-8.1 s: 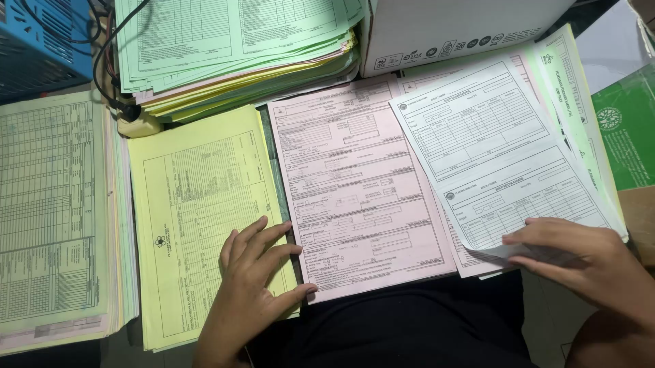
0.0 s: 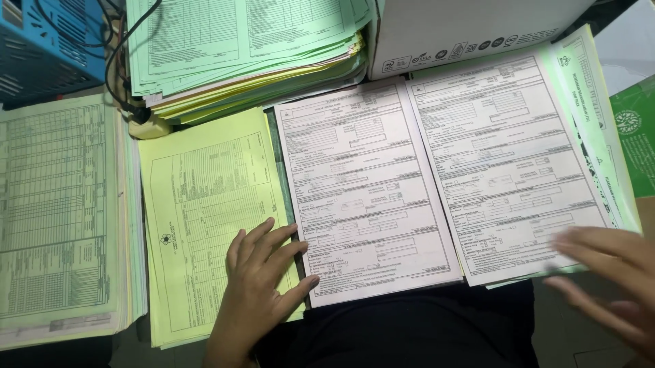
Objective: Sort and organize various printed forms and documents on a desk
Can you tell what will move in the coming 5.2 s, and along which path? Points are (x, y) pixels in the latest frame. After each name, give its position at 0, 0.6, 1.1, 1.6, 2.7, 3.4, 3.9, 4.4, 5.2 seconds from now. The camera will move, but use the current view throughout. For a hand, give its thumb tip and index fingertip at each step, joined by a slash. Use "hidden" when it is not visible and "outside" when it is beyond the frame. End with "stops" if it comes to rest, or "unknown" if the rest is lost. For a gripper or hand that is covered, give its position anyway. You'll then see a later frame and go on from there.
pink form with dark print: (506, 169) (507, 160) (399, 187) (359, 197) stops
blank green sheet with ink-smudged edge: hidden (491, 184) (491, 184) (491, 184) (505, 170) (465, 202) (375, 249) (336, 240) (191, 45)
left hand: (316, 281)/(306, 248) (316, 283)/(306, 251) (310, 282)/(303, 250) (309, 283)/(300, 234) (311, 278)/(291, 237) (321, 273)/(320, 244) (335, 236)/(340, 245) (317, 226)/(326, 221) (209, 101)/(199, 79)
right hand: (531, 297)/(524, 236) (557, 263)/(546, 249) (428, 309)/(407, 285) (349, 292)/(336, 280) (521, 275)/(504, 259) outside/(484, 297) (482, 342)/(446, 326) (483, 274)/(485, 259) (480, 227)/(478, 195)

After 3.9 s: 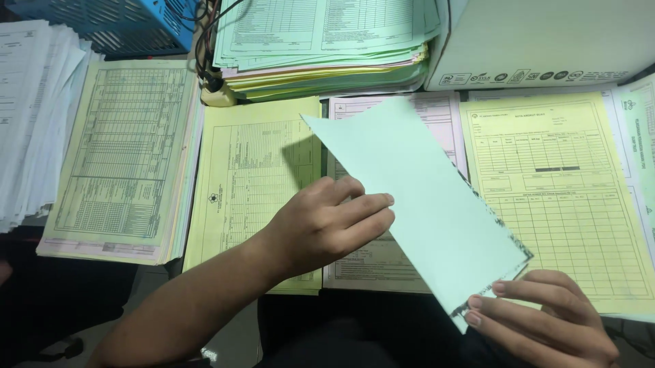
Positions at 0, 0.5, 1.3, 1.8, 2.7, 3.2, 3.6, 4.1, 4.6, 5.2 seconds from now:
blank green sheet with ink-smudged edge: (430, 202) (399, 186) (297, 19) (334, 61) (318, 24) stops
yellow table form with black bar: (553, 196) (553, 196) (553, 196) (553, 196) (553, 196) (553, 196) (532, 199) (403, 205) (282, 190) (261, 189)
left hand: (379, 208)/(382, 217) (369, 191)/(379, 187) (294, 72)/(294, 50) (326, 107)/(335, 114) (347, 92)/(335, 47) (377, 167)/(381, 120) (418, 244)/(460, 231) (382, 311)/(404, 308) (221, 279)/(242, 270) (197, 300)/(204, 249)
right hand: (501, 331)/(466, 314) (511, 281)/(517, 264) (514, 243)/(517, 212) (513, 240)/(517, 213) (534, 307)/(542, 249) (546, 332)/(540, 287) (554, 323)/(523, 286) (403, 310)/(393, 296) (392, 279)/(373, 265) (443, 291)/(429, 263)

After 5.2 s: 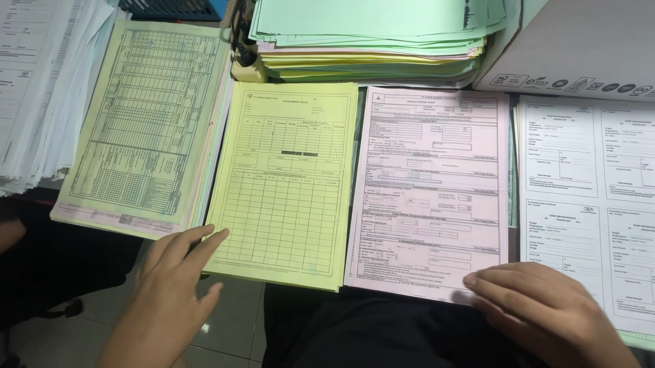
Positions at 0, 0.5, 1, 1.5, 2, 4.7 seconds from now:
white four-panel form: (599, 202) (599, 202) (615, 205) (622, 210) (616, 229) hidden
left hand: (213, 287)/(224, 234) (365, 283)/(369, 257) (403, 293)/(407, 276) (421, 301)/(425, 286) (418, 301)/(423, 284) (420, 299)/(425, 280)
right hand: (478, 310)/(468, 279) (577, 328)/(565, 304) (601, 343)/(584, 316) (618, 344)/(606, 325) (620, 354)/(602, 322) unknown

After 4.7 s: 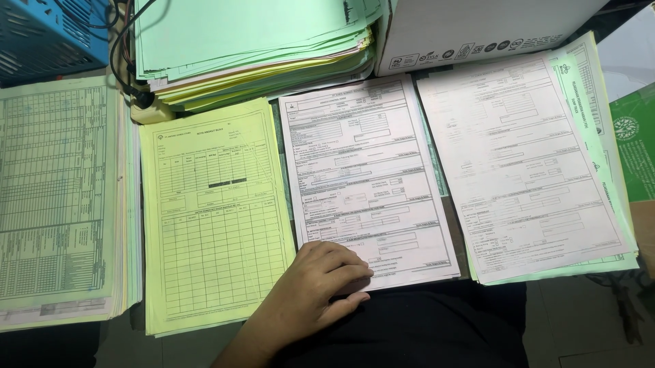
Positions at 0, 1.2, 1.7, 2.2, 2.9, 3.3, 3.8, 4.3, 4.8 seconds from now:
pink form with faded print: (520, 168) (520, 168) (520, 168) (520, 168) (512, 159) (468, 165) (374, 180) (359, 177) (356, 181)
left hand: (368, 296)/(369, 276) (367, 295)/(367, 278) (368, 296)/(368, 280) (367, 293)/(370, 277) (367, 288)/(369, 278) (362, 283)/(367, 269) (330, 274)/(339, 271) (306, 279)/(305, 275) (305, 284)/(302, 284)

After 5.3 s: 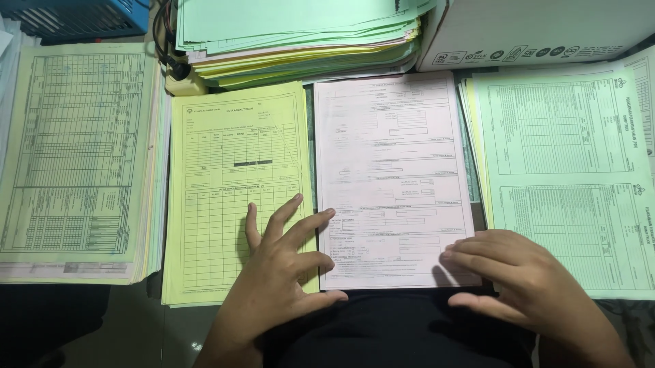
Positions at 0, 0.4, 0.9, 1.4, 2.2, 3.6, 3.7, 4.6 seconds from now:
green two-panel form: (573, 179) (567, 188) (558, 197) (559, 198) (538, 216) (323, 44) (315, 50) (269, 14)
left hand: (348, 301)/(324, 282) (346, 285)/(325, 280) (344, 285)/(324, 279) (327, 271)/(333, 262) (383, 292)/(434, 300) (225, 116)/(237, 101) (231, 118)/(242, 103) (258, 106)/(229, 60)
right hand: (451, 303)/(450, 260) (489, 245)/(524, 198) (488, 256)/(516, 207) (516, 257)/(523, 261) (471, 312)/(448, 288) (462, 69)/(441, 62) (450, 77)/(428, 70) (399, 87)/(396, 29)

